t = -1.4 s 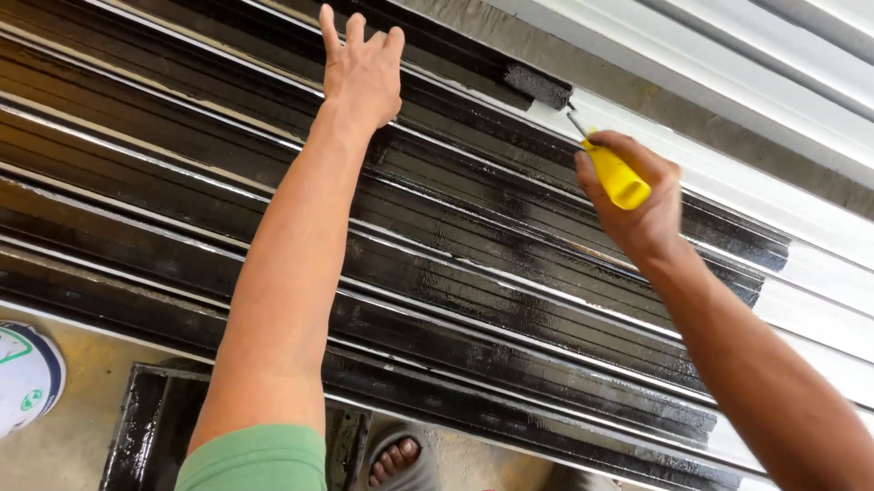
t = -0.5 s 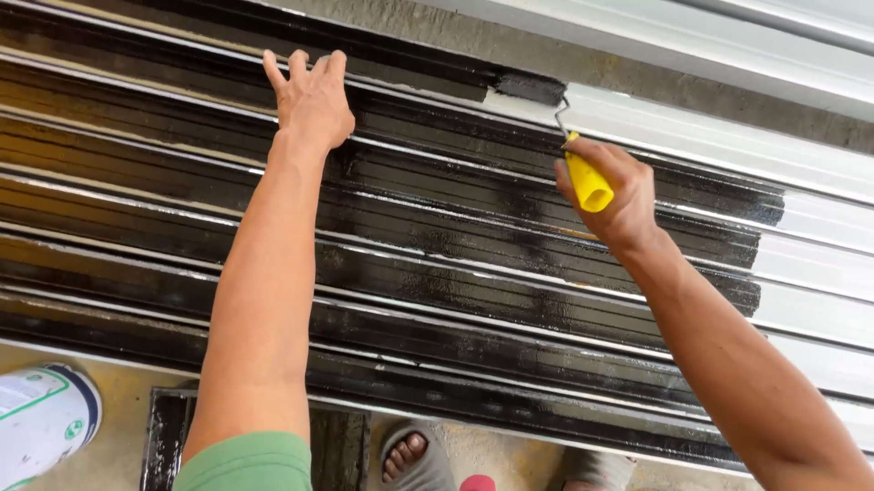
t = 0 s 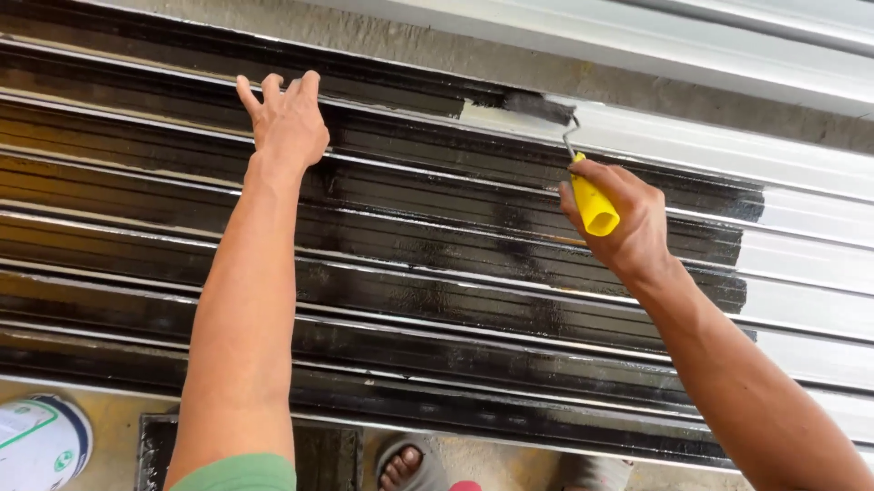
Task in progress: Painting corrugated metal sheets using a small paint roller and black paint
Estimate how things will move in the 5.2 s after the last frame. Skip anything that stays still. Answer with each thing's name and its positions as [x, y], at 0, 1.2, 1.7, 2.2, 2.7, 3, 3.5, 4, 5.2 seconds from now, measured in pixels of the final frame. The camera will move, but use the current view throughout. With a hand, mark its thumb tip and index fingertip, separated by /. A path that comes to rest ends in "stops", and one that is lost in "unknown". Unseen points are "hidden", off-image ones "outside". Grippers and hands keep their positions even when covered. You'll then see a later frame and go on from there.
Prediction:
small paint roller with yellow handle: [579, 164] [655, 172] [684, 175] [714, 180] [779, 185] [753, 193] [731, 207] [752, 209] [791, 221]
right hand: [559, 187]/[571, 166] [633, 204]/[648, 181] [662, 201]/[677, 175] [695, 207]/[705, 189] [751, 216]/[768, 190] [741, 233]/[742, 191] [735, 220]/[737, 208] [756, 227]/[768, 216] [809, 236]/[791, 215]

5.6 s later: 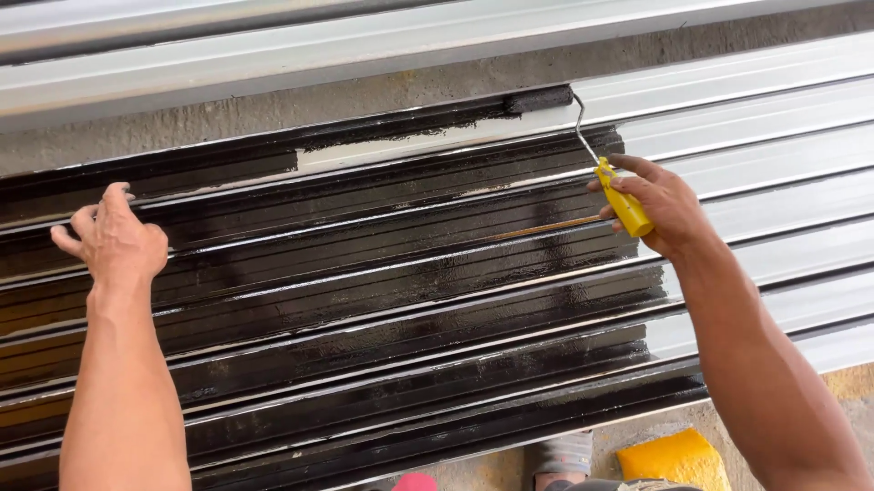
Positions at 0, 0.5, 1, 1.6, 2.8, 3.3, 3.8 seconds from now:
small paint roller with yellow handle: [605, 169] [625, 138] [645, 145] [664, 146] [704, 82] [688, 19] hidden
right hand: [613, 181]/[608, 160] [638, 163]/[625, 139] [656, 161]/[654, 137] [676, 162]/[681, 139] [721, 66]/[707, 63] outside unknown

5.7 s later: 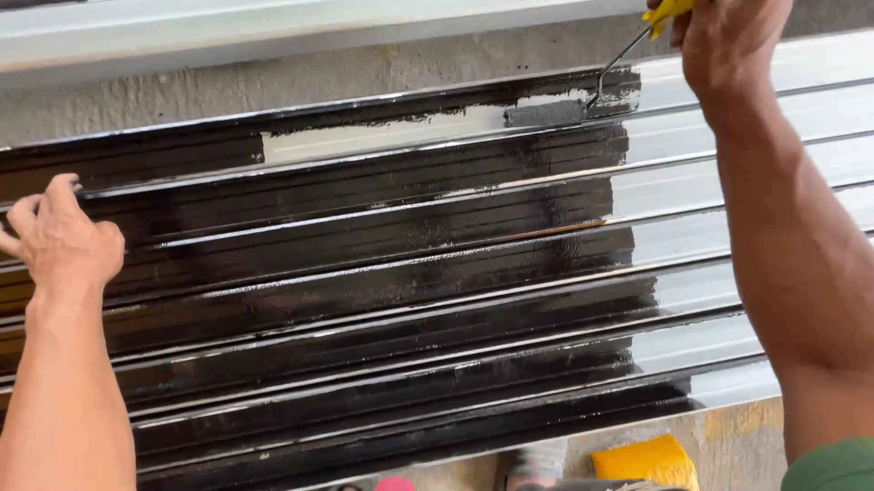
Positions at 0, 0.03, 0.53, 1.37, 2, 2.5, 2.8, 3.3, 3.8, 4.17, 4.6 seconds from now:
small paint roller with yellow handle: [655, 17] [654, 17] [597, 53] [542, 57] [477, 60] [411, 89] [376, 95] [318, 91] [262, 110] [209, 107] [182, 132]
left hand: [96, 230]/[77, 187] [97, 229]/[77, 186] [99, 229]/[79, 188] [104, 232]/[83, 189] [91, 234]/[80, 189] [87, 235]/[72, 182] [91, 236]/[74, 182] [81, 238]/[68, 179] [78, 236]/[65, 180] [70, 236]/[60, 181] [75, 240]/[67, 190]

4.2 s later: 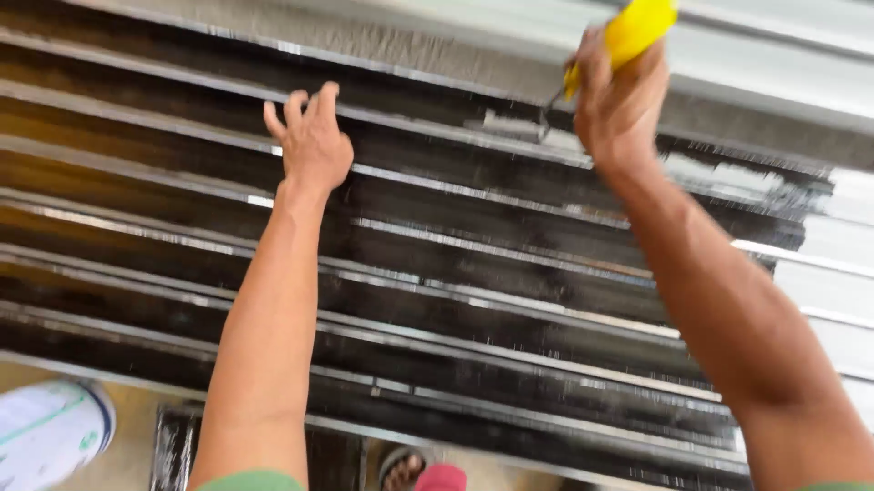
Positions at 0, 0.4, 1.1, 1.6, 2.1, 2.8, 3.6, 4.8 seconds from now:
small paint roller with yellow handle: [572, 79] [526, 91] [467, 169] [457, 210] [499, 147] [526, 136] [586, 152] [665, 166]
right hand: [592, 27]/[600, 42] [542, 36]/[554, 31] [450, 180]/[461, 162] [445, 219]/[454, 194] [499, 151]/[504, 144] [526, 133]/[533, 125] [584, 136]/[594, 129] [665, 163]/[670, 151]

